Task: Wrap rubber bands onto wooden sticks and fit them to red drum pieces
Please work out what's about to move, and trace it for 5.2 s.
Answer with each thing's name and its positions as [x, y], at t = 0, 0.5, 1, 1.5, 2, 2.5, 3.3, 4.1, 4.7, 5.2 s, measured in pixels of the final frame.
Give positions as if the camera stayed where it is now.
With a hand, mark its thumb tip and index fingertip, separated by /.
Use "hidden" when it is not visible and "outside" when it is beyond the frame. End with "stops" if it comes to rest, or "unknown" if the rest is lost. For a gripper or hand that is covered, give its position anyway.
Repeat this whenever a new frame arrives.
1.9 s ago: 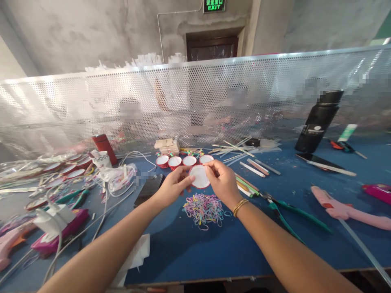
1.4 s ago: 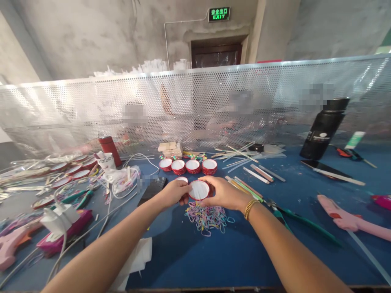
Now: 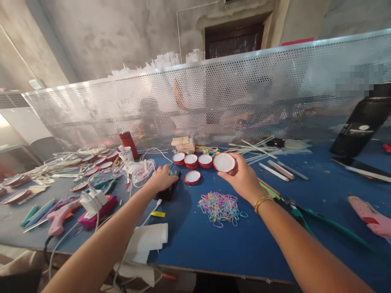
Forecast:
red drum piece with white face: [224, 163] [224, 161] [224, 162] [223, 165] [222, 166] [221, 166] [210, 177] [209, 172] [208, 175] [205, 178]
left hand: [176, 175]/[170, 163] [177, 180]/[169, 167] [178, 180]/[167, 166] [165, 187]/[163, 172] [167, 188]/[164, 173] [163, 160]/[163, 164] [215, 187]/[210, 165] [208, 184]/[209, 161] [207, 184]/[205, 168] [201, 170]/[198, 172]
right hand: [220, 171]/[227, 156] [219, 171]/[227, 154] [219, 171]/[226, 154] [217, 174]/[224, 157] [216, 175]/[224, 158] [215, 175]/[223, 157] [210, 187]/[211, 166] [214, 184]/[210, 162] [213, 185]/[209, 165] [210, 188]/[204, 170]

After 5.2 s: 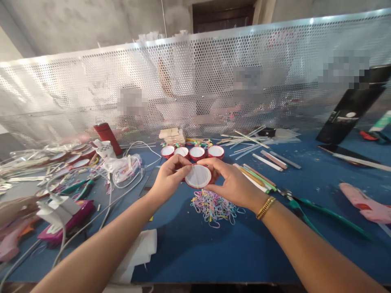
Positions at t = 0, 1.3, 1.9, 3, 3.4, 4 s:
red drum piece with white face: [198, 176] [197, 177] [198, 178] [218, 159] [209, 170] [207, 169]
right hand: [204, 186]/[196, 166] [203, 189]/[196, 169] [203, 190]/[196, 170] [219, 167]/[221, 152] [211, 176]/[209, 164] [215, 173]/[212, 172]

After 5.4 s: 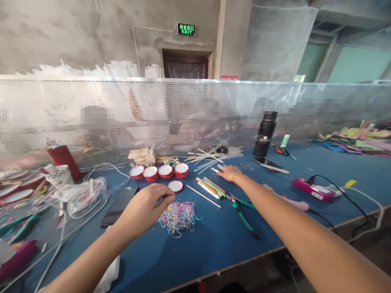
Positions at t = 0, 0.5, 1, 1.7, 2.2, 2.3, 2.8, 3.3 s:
left hand: [173, 196]/[174, 201] [190, 228]/[191, 232] [197, 238]/[197, 242] [197, 243]/[197, 246] [198, 242]/[197, 248] [198, 245]/[198, 248] [199, 268]/[196, 255] outside/[218, 265]
right hand: [222, 173]/[224, 169] [218, 176]/[219, 170] [202, 188]/[211, 183] [199, 190]/[208, 182] [200, 188]/[204, 185] [200, 189]/[204, 185] [188, 192]/[190, 184] [198, 210]/[195, 204]

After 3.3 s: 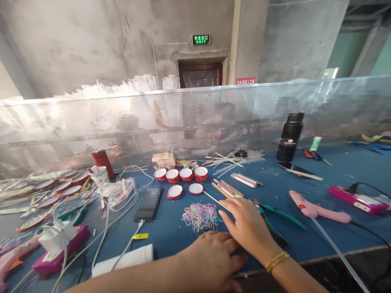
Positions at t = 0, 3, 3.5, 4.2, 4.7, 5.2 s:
flat wooden craft stick: hidden [188, 151] [200, 175] [210, 210] [204, 225] [208, 226]
left hand: outside/[245, 265] [186, 155]/[184, 153] [190, 174]/[189, 180] [197, 212]/[198, 205] [211, 226]/[210, 222] [219, 235]/[218, 230]

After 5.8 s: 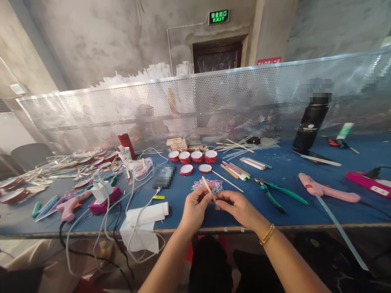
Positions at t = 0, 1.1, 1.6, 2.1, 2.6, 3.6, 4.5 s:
flat wooden craft stick: [209, 190] [208, 202] [211, 203] [211, 205] [206, 193] [206, 195] [202, 189]
white marker pen: [251, 164] [251, 164] [251, 164] [251, 164] [251, 164] [251, 164] [251, 135]
left hand: [214, 193]/[215, 188] [204, 184]/[212, 204] [213, 197]/[208, 183] [208, 189]/[211, 193] [209, 187]/[211, 197] [208, 189]/[211, 198] [204, 181]/[204, 188]
right hand: [214, 201]/[212, 202] [212, 211]/[220, 217] [215, 210]/[223, 218] [216, 214]/[221, 215] [213, 211]/[218, 209] [259, 154]/[261, 151] [252, 139]/[251, 144]

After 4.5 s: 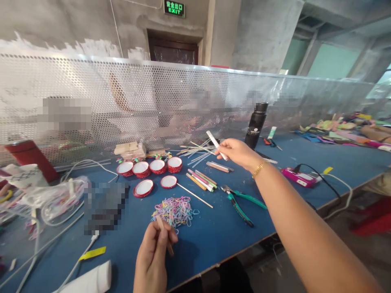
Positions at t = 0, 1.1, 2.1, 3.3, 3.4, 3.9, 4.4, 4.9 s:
flat wooden craft stick: [165, 235] [132, 225] [170, 233] [178, 240] stops
white marker pen: [216, 145] [248, 236] [215, 194] [200, 237] [199, 237] [202, 236] [200, 236] [198, 238]
small translucent marker cap: [210, 135] hidden hidden [208, 205] stops
left hand: [167, 224]/[169, 228] [155, 204]/[151, 215] [174, 222]/[177, 224] [186, 227]/[185, 238] [186, 228]/[185, 239] [186, 227]/[186, 235] [186, 227]/[186, 237] [186, 228]/[184, 242]
right hand: [218, 150]/[217, 155] [246, 223]/[227, 227] [213, 197]/[209, 194] [187, 226]/[188, 232] [186, 227]/[187, 233] [188, 226]/[189, 230] [187, 227]/[187, 232] [186, 228]/[186, 233]

